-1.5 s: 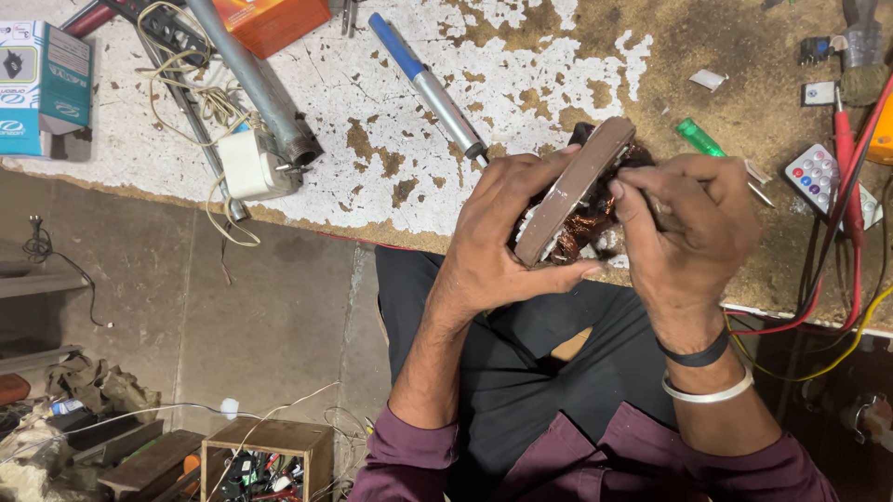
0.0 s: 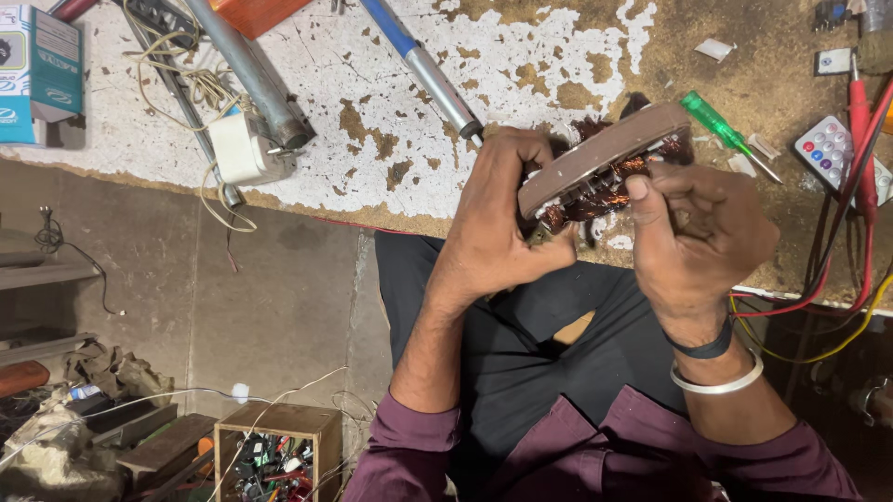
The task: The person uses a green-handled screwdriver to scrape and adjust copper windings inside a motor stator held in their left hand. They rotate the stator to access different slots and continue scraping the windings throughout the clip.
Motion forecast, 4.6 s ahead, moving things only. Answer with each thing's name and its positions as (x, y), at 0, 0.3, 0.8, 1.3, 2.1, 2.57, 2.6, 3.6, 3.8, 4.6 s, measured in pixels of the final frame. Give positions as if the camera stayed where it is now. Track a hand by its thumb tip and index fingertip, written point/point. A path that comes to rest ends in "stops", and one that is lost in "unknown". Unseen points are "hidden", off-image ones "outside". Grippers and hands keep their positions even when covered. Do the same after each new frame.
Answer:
motor stator with copper windings: (606, 167) (601, 156) (604, 160) (599, 142) (610, 153) (618, 147) (617, 148) (626, 167) (630, 176) (626, 166)
green-handled screwdriver: (730, 135) (730, 135) (730, 135) (730, 135) (667, 167) (673, 158) (671, 158) (721, 237) (676, 241) (680, 246)
left hand: (571, 229)/(543, 160) (583, 228)/(544, 147) (572, 228)/(544, 147) (602, 225)/(547, 143) (599, 228)/(559, 155) (599, 233)/(558, 158) (599, 233)/(557, 158) (604, 240)/(580, 160) (596, 237)/(581, 167) (591, 235)/(558, 147)
right hand: (637, 180)/(671, 178) (626, 188)/(631, 180) (630, 209)/(623, 198) (735, 181)/(756, 150) (609, 164)/(690, 102) (611, 169)/(661, 86) (622, 165)/(679, 81) (718, 227)/(711, 237) (654, 223)/(663, 227) (665, 237)/(676, 218)

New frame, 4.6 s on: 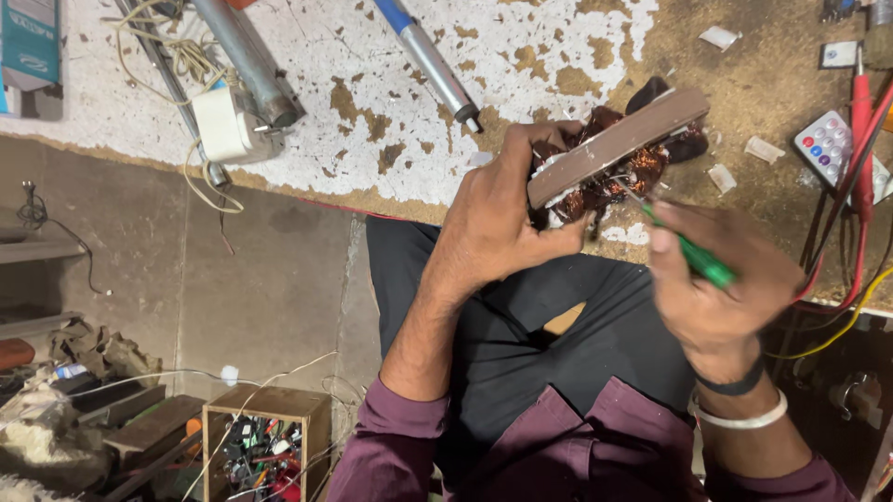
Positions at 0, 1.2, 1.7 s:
green-handled screwdriver: (673, 237) (630, 238) (650, 230)
right hand: (657, 228)/(669, 208) (615, 228)/(625, 209) (631, 212)/(641, 200)

